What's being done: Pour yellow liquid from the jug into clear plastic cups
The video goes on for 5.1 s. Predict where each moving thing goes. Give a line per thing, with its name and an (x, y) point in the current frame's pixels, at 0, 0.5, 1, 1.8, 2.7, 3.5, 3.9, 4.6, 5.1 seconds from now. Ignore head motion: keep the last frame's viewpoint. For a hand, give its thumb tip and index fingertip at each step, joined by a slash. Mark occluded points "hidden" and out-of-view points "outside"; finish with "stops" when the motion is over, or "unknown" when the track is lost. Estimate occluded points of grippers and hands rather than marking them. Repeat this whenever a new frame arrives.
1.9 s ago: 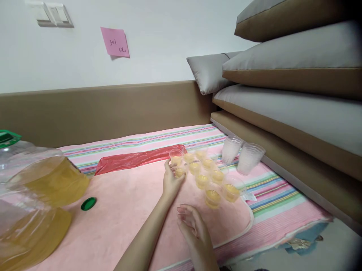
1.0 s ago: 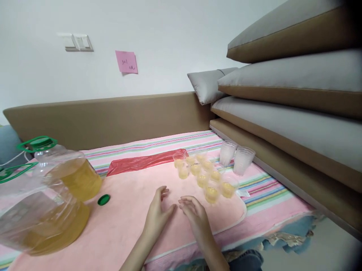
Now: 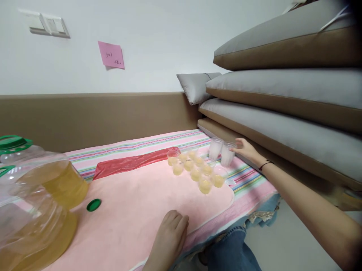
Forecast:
clear plastic cup: (228, 151) (230, 151) (234, 139) (170, 208) hidden (169, 212) stops
large uncapped plastic jug with green handle: (31, 224) (31, 224) (31, 224) (31, 224) (31, 224) (28, 234) (25, 238) (185, 238) outside
left hand: (186, 223)/(190, 222) (182, 222)/(185, 217) (181, 222)/(184, 216) (157, 222)/(159, 204) (57, 256)/(50, 243) outside outside outside/(139, 240) outside/(220, 233)
right hand: (229, 149)/(234, 140) (229, 148)/(236, 137) (232, 137)/(243, 124) (169, 216)/(170, 183) (108, 228)/(116, 199) outside/(35, 214) outside/(32, 212) outside/(184, 206) outside/(261, 210)

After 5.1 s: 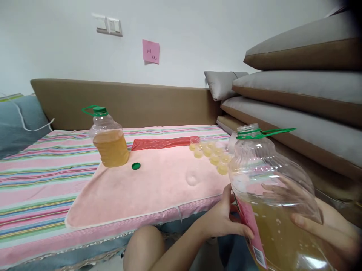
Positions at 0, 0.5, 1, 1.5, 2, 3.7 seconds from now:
large uncapped plastic jug with green handle: (274, 211) (263, 210) (264, 215) (258, 209) (248, 208) (255, 214)
left hand: (258, 240)/(241, 183) (244, 211)/(243, 193) (240, 212)/(255, 209) (234, 215)/(259, 212) (227, 214)/(256, 209) (240, 224)/(255, 212)
right hand: (285, 210)/(275, 174) (267, 210)/(264, 177) (267, 209)/(263, 175) (261, 208)/(253, 174) (252, 207)/(244, 174) (258, 210)/(246, 176)

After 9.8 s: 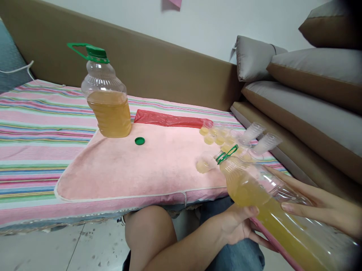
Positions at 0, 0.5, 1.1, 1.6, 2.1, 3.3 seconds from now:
large uncapped plastic jug with green handle: (277, 211) (277, 211) (277, 211) (277, 210) (276, 209) (122, 127)
left hand: (258, 213)/(275, 206) (260, 215)/(276, 206) (259, 214)/(276, 206) (258, 212)/(274, 204) (255, 200)/(257, 190) (76, 181)/(94, 175)

